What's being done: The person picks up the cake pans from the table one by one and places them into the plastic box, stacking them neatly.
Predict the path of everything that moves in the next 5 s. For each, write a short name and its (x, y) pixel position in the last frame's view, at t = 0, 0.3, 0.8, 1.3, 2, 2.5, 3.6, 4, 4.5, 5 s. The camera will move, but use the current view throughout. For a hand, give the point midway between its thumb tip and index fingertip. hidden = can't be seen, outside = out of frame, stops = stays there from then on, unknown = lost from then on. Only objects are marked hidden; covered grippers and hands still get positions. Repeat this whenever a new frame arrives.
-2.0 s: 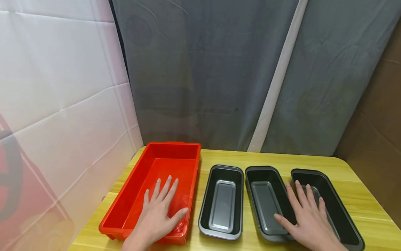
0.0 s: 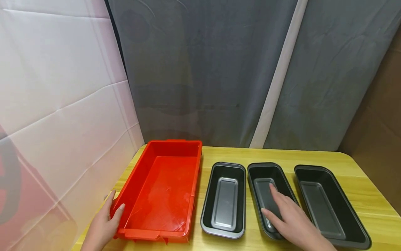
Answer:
dark metal loaf pan: (224, 200) (224, 200) (224, 200) (224, 200) (224, 200) (224, 200) (226, 195) (227, 194) (227, 190) (225, 188)
right hand: (255, 195) (249, 196) (241, 200) (235, 206) (232, 210) (234, 210) (236, 202) (238, 201) (239, 197) (238, 195)

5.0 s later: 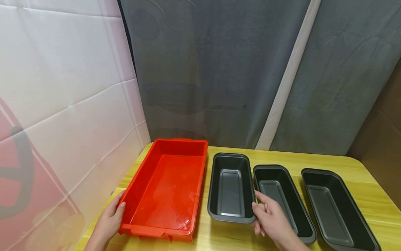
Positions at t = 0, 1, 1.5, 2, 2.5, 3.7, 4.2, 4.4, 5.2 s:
dark metal loaf pan: (231, 188) (223, 181) (216, 178) (207, 177) (197, 175) (179, 179) (176, 180) stops
right hand: (243, 196) (235, 188) (227, 184) (218, 182) (208, 179) (186, 183) (183, 182) stops

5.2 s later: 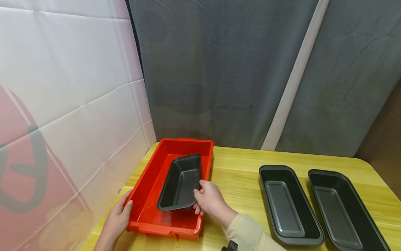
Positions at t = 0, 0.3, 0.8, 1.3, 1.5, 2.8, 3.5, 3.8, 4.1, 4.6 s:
right hand: (188, 184) (186, 184) (185, 186) (186, 195) (186, 196) (185, 185) (208, 188) (218, 192) (228, 194) (247, 198)

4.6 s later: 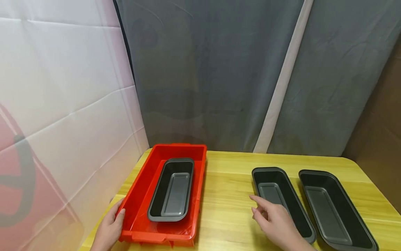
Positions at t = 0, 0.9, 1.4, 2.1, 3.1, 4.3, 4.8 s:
right hand: (240, 201) (273, 209) (288, 212) (298, 220) (297, 227) (289, 222) (290, 219)

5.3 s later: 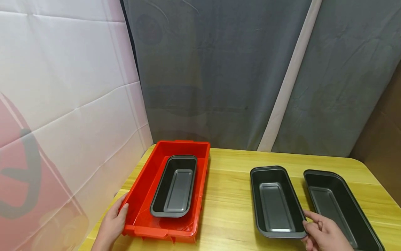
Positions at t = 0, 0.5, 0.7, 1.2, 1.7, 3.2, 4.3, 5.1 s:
dark metal loaf pan: (276, 202) (274, 199) (272, 199) (268, 197) (263, 193) (240, 182) (227, 182) (218, 181)
right hand: (292, 217) (291, 214) (290, 213) (285, 209) (279, 204) (256, 191) (242, 189) (231, 187)

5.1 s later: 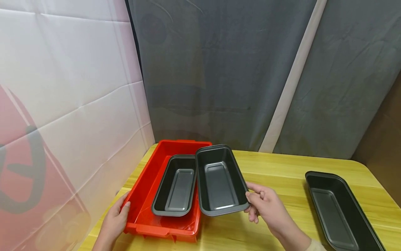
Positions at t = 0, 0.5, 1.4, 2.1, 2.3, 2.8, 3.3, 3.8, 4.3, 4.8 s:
dark metal loaf pan: (220, 181) (214, 178) (205, 177) (198, 175) (195, 175) (188, 175) (182, 177) (179, 179) (178, 180) (176, 180)
right hand: (233, 187) (226, 185) (216, 182) (208, 180) (205, 180) (197, 180) (190, 180) (186, 182) (185, 183) (182, 185)

